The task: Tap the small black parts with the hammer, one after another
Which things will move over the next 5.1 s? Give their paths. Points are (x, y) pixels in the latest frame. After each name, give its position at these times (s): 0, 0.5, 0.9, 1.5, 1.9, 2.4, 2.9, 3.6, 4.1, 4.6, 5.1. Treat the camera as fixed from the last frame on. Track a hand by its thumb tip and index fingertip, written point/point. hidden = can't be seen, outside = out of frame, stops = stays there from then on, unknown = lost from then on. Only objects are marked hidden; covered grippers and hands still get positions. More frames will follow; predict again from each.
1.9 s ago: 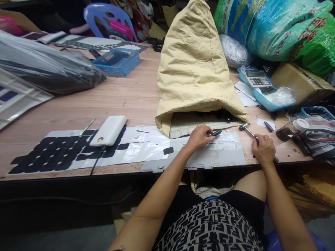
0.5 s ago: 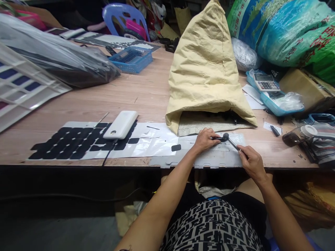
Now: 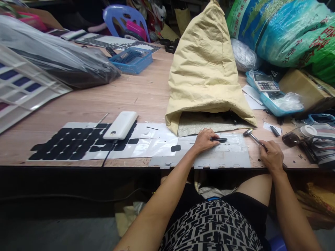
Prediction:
small black part: (220, 140) (223, 176) hidden hidden hidden hidden hidden hidden hidden hidden hidden
left hand: (219, 142)/(220, 140) (221, 177)/(223, 173) (223, 161)/(225, 153) (209, 120)/(208, 115) (209, 128)/(208, 125) stops

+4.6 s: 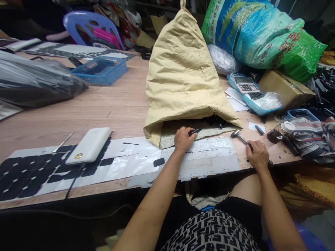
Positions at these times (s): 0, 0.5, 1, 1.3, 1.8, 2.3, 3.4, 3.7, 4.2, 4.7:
small metal hammer: (248, 144) (248, 144) (248, 144) (248, 144) (248, 144) (248, 143) (218, 147) (239, 144) (250, 145) (249, 144)
small black part: (194, 132) (194, 132) (194, 132) (197, 132) (199, 134) (202, 137) (202, 138) (204, 138) (217, 198) hidden
left hand: (195, 133)/(195, 131) (195, 133)/(195, 130) (195, 133)/(195, 131) (196, 135)/(196, 131) (198, 137)/(198, 133) (201, 140)/(202, 136) (203, 141)/(203, 138) (204, 141)/(203, 138) (214, 199)/(217, 196) (229, 171)/(228, 170)
right hand: (249, 145)/(248, 142) (249, 145)/(248, 141) (249, 145)/(247, 142) (248, 145)/(248, 141) (249, 145)/(248, 141) (249, 145)/(248, 141) (220, 149)/(215, 144) (240, 145)/(236, 140) (250, 146)/(248, 140) (250, 146)/(248, 140)

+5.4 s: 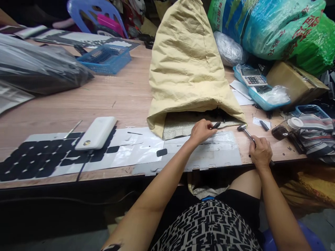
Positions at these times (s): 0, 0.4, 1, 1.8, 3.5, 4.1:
small metal hammer: (253, 140) (252, 140) (224, 147) (255, 139) stops
small black part: (216, 125) (211, 138) (208, 137) (211, 138) hidden hidden
left hand: (216, 130)/(214, 130) (210, 140)/(210, 137) (210, 140)/(211, 136) (210, 140)/(211, 136) (198, 115)/(195, 116) (205, 140)/(206, 136)
right hand: (253, 142)/(252, 136) (251, 141)/(249, 135) (227, 150)/(222, 144) (255, 139)/(252, 134) stops

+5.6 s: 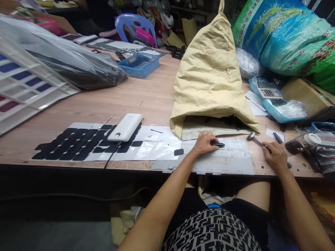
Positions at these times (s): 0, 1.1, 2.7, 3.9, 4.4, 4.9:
small metal hammer: (265, 146) (265, 147) (266, 147) (238, 153) (255, 149) (265, 148)
small black part: hidden hidden hidden (220, 143) (222, 144) (222, 153)
left hand: (218, 147)/(219, 144) (216, 140)/(214, 147) unknown
right hand: (265, 147)/(262, 142) (264, 147)/(264, 144) (264, 147)/(264, 144) (240, 155)/(234, 147) (256, 150)/(253, 144) (264, 149)/(262, 144)

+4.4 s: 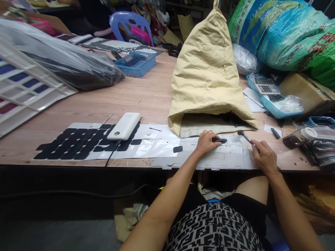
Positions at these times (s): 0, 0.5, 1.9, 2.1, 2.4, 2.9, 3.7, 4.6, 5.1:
small metal hammer: (253, 145) (263, 144) (264, 144) (264, 144) (264, 144) (246, 146) (243, 148) (260, 142) (260, 143)
small black part: (220, 140) (221, 149) hidden hidden hidden hidden hidden hidden hidden
small black part: hidden hidden hidden (216, 134) (220, 141) (219, 141) (219, 141) (227, 184) hidden
left hand: (221, 143)/(220, 140) (222, 154)/(222, 149) unknown
right hand: (254, 146)/(251, 140) (262, 144)/(260, 140) (262, 144)/(261, 140) (262, 144)/(261, 140) (261, 144)/(261, 139) (247, 147)/(242, 140) (242, 149)/(238, 143) (258, 141)/(256, 138) (258, 142)/(256, 139)

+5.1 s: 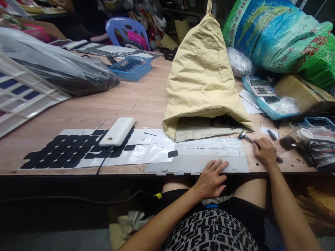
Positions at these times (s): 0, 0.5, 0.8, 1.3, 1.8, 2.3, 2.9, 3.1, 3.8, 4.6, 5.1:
small metal hammer: (256, 144) (257, 144) (256, 143) (239, 146) (231, 149) (248, 145) (251, 144) (251, 144) (252, 144) (241, 143) (228, 149)
small black part: hidden hidden (213, 130) (215, 143) (215, 143) (215, 143) (225, 182) hidden hidden hidden hidden
left hand: (225, 186)/(226, 181) (214, 121)/(210, 123) (213, 134)/(212, 132) (216, 146)/(215, 142) (215, 146)/(216, 142) (216, 146)/(215, 143) (222, 182)/(223, 177) (220, 190)/(223, 182) (227, 120)/(226, 120) (214, 145)/(212, 142) (214, 145)/(213, 142)
right hand: (255, 144)/(253, 141) (255, 143)/(253, 140) (253, 143)/(253, 138) (240, 145)/(235, 139) (230, 149)/(225, 142) (244, 144)/(242, 139) (248, 143)/(247, 140) (248, 143)/(247, 140) (249, 144)/(248, 142) (241, 144)/(236, 139) (228, 150)/(222, 143)

